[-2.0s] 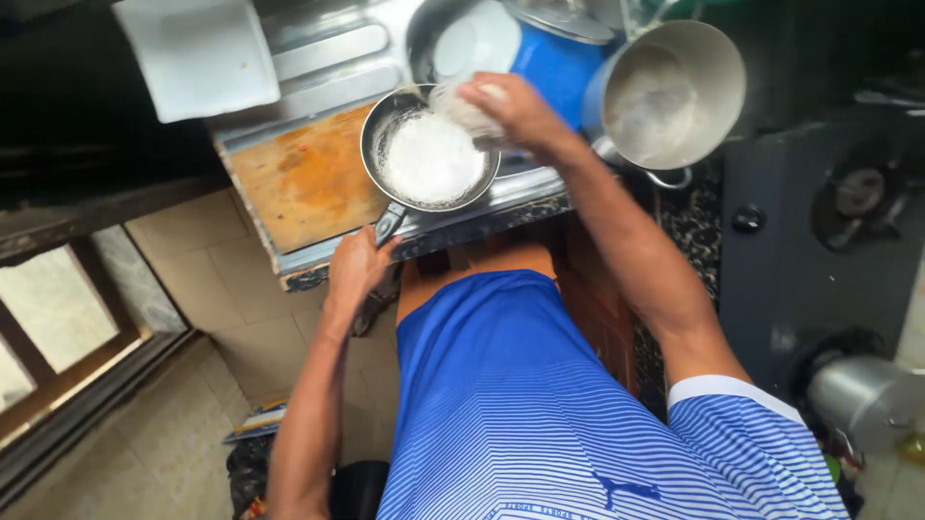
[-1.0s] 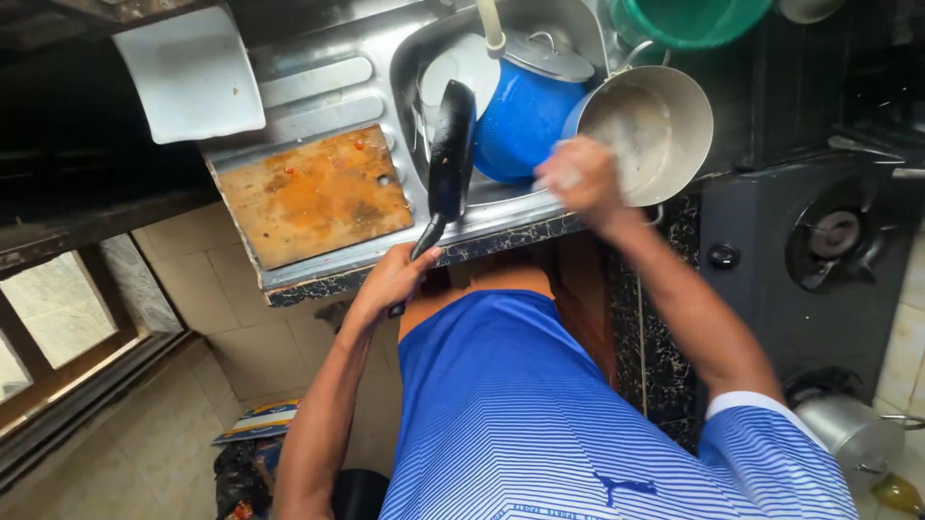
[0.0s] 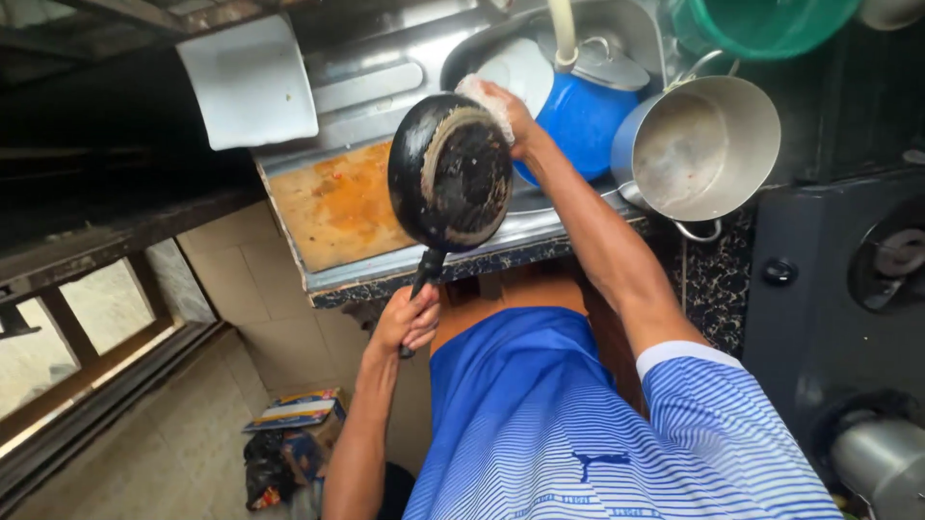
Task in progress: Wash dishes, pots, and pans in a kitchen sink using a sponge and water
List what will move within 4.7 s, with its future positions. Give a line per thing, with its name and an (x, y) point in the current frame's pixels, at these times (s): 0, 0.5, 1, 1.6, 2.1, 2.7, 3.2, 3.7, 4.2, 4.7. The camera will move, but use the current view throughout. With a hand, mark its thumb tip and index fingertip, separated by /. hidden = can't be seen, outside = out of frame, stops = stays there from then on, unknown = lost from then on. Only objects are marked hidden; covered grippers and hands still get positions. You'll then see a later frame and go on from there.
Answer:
black frying pan: (449, 172) (398, 158) (392, 143) (451, 115) (466, 111) (464, 90) (437, 90) (413, 151) (406, 168) (414, 88)
white mesh sponge: (484, 101) (463, 183) (451, 180) (668, 145) (651, 155) (479, 197) (460, 220) (407, 189) (433, 139) (444, 181)
left hand: (429, 292)/(424, 312) (444, 231)/(455, 261) (436, 214)/(452, 248) (427, 207)/(454, 244) (452, 196)/(481, 230) (480, 207)/(491, 221) (474, 206)/(480, 197) (428, 237)/(451, 250) (426, 249)/(438, 263) (376, 198)/(361, 185)
right hand: (479, 82)/(467, 95) (473, 160)/(470, 164) (437, 190)/(467, 173) (675, 141)/(673, 123) (665, 110)/(656, 136) (484, 187)/(489, 175) (459, 233)/(472, 195) (412, 191)/(413, 182) (437, 126)/(443, 110) (455, 156)/(457, 140)

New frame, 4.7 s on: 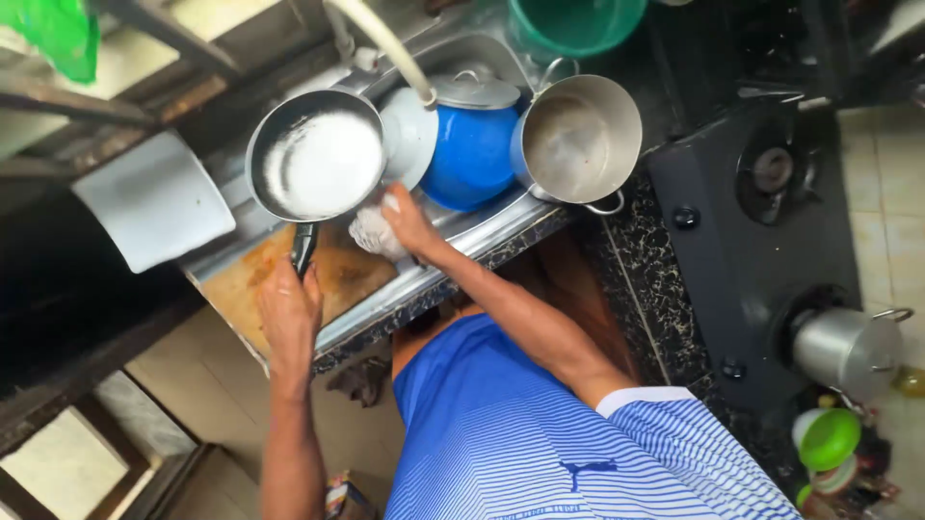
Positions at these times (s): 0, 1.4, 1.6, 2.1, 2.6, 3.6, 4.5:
white mesh sponge: (376, 230) (436, 260) (512, 208) (544, 154) (363, 303) (334, 224) (292, 239)
wooden cutting board: (296, 282) (336, 318) (326, 315) (360, 262) (397, 211) (370, 237) (385, 208)
left hand: (313, 265)/(295, 257) (295, 358)/(271, 354) (279, 363)/(264, 366) (322, 302)/(309, 301) (342, 280)/(345, 269) (320, 287)/(315, 300) (313, 292)/(294, 250)
right hand: (377, 204)/(375, 190) (429, 251)/(435, 235) (527, 187)/(519, 184) (549, 138)/(544, 132) (355, 304)/(358, 287) (340, 216)/(347, 204) (279, 260)/(286, 215)

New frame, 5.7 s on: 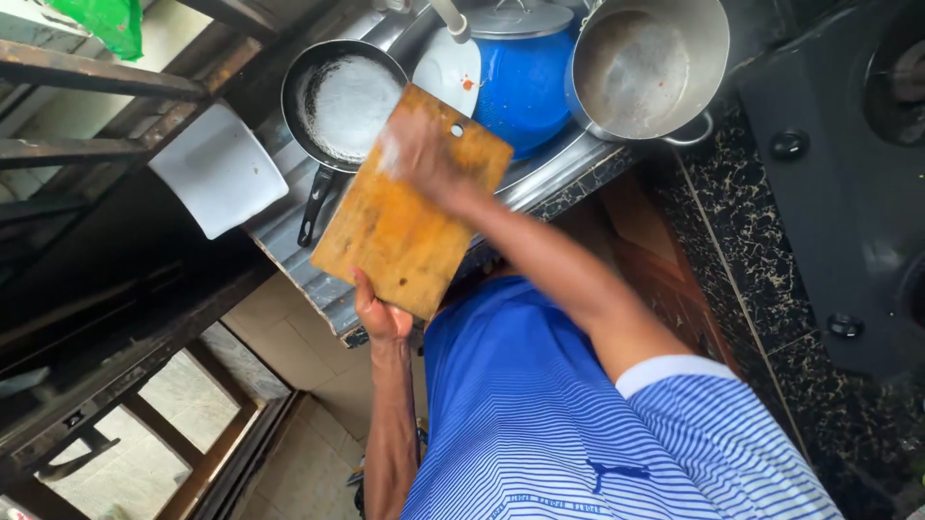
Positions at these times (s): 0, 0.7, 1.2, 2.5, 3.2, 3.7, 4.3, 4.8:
white mesh sponge: (393, 150) (428, 204) (453, 241) (509, 128) (603, 68) (649, 78) (620, 84) hidden
wooden cutting board: (412, 202) (415, 187) (463, 140) (446, 226) (393, 248) (392, 237) stops
two-handled aluminium pot: (647, 65) (647, 65) (647, 65) (647, 65) (647, 65) (647, 65) (636, 89) (657, 72)
left hand: (351, 266)/(370, 236) (362, 262)/(372, 232) (395, 212)/(410, 178) (414, 289)/(423, 266) (379, 321)/(368, 314) (476, 182)/(437, 159) (578, 74)/(570, 62) (591, 60)/(597, 55)
right hand: (401, 143)/(388, 130) (592, 82)/(584, 73) (445, 236)/(443, 215) (503, 144)/(497, 137) (601, 56)/(619, 64) (637, 129)/(621, 110) (609, 99)/(606, 82) (579, 116)/(580, 104)

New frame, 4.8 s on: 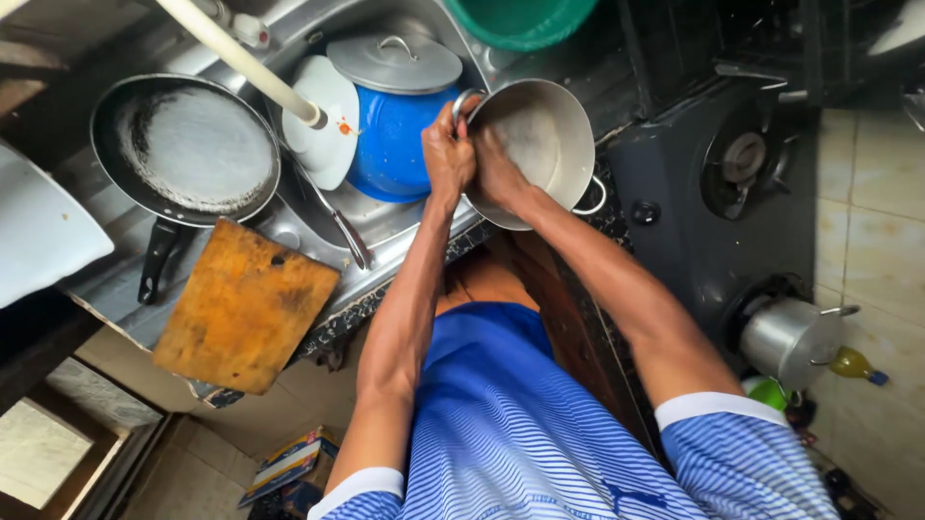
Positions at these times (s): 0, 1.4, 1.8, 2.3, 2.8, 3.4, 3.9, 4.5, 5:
white mesh sponge: hidden hidden hidden hidden hidden (448, 120) (470, 167) (483, 205) (468, 230)
two-handled aluminium pot: (526, 155) (461, 167) (462, 152) (461, 144) (458, 167) (485, 170) (487, 191) (480, 217) (466, 217)
left hand: (463, 134)/(467, 133) (425, 164)/(449, 128) (412, 123)/(433, 96) (435, 152)/(450, 89) (386, 131)/(383, 116) (429, 169)/(419, 186) (429, 177)/(416, 195) (446, 217)/(419, 191) (455, 292)/(443, 294)
right hand: (467, 156)/(468, 143) (489, 151)/(485, 133) (468, 92)/(437, 92) (440, 183)/(443, 186) (469, 106)/(441, 99) (445, 127)/(458, 103) (476, 169)/(486, 153) (478, 214)/(496, 206) (460, 250)/(456, 237)

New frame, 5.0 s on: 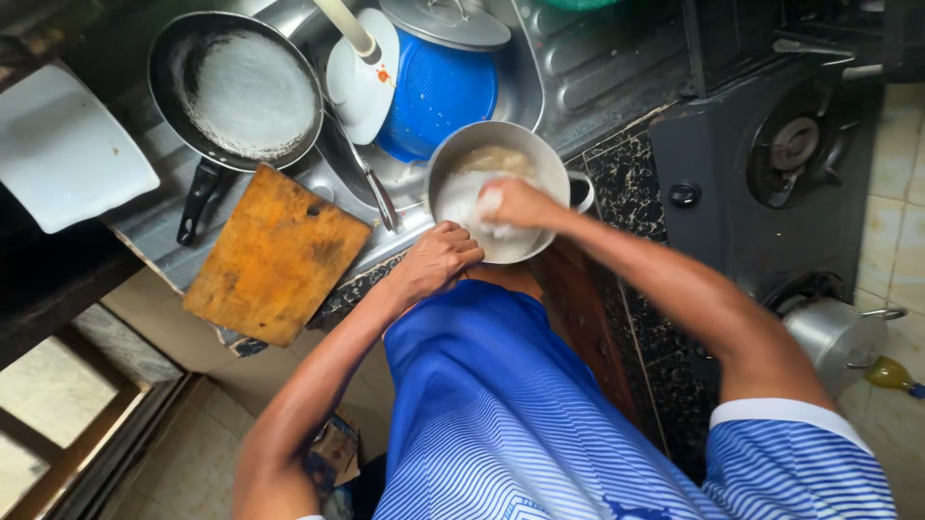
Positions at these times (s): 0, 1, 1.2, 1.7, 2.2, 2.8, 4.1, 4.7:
white mesh sponge: (496, 207) (465, 153) (498, 146) (405, 64) (463, 88) (423, 117) (455, 166) (494, 172)
two-handled aluminium pot: (497, 191) (369, 179) (367, 162) (414, 164) (473, 197) (455, 168) (472, 151) (482, 119)
left hand: (480, 264)/(468, 266) (350, 226)/(348, 211) (391, 219)/(386, 199) (431, 226)/(423, 231) (456, 247)/(407, 248) (418, 207)/(408, 179) (437, 132)/(445, 143) (393, 115)/(431, 96)
right hand: (487, 226)/(484, 214) (457, 118)/(456, 132) (487, 126)/(493, 136) (396, 96)/(396, 59) (452, 62)/(424, 42) (411, 135)/(419, 102) (428, 172)/(438, 151) (484, 169)/(482, 141)

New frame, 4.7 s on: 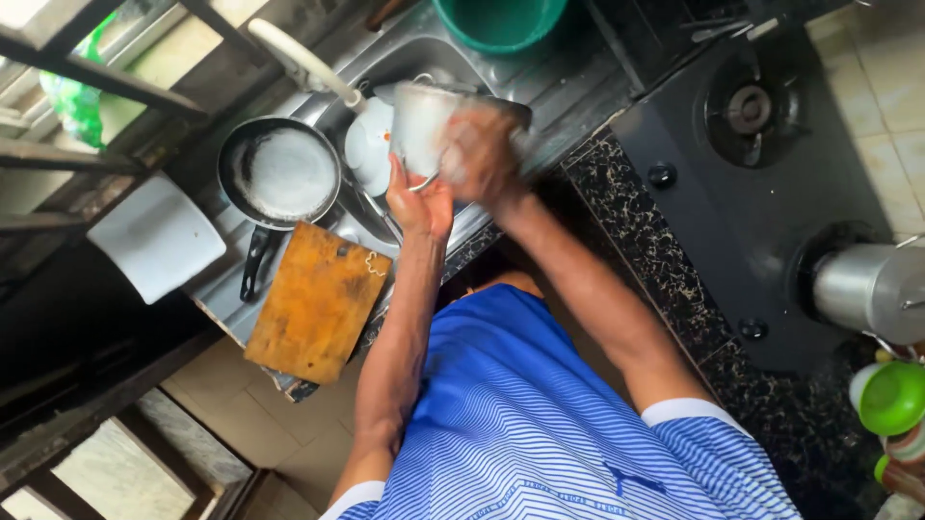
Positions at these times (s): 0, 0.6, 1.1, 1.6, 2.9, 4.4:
white mesh sponge: (457, 159) (483, 122) (385, 178) (473, 183) (536, 113) (536, 113)
two-handled aluminium pot: (455, 142) (429, 182) (436, 195) (392, 212) (316, 323) (301, 310)
round white dish: (370, 144) (370, 144) (370, 144) (370, 144) (370, 144) (384, 119)
left hand: (386, 153)/(412, 134) (352, 220)/(370, 210) (371, 194)/(378, 218) (310, 252)/(337, 249) (342, 391)/(340, 374) (360, 118)/(341, 112)
right hand: (446, 155)/(442, 138) (471, 111)/(463, 107) (383, 176)/(381, 159) (465, 169)/(464, 154) (454, 132)/(453, 120) (416, 96)/(413, 89)

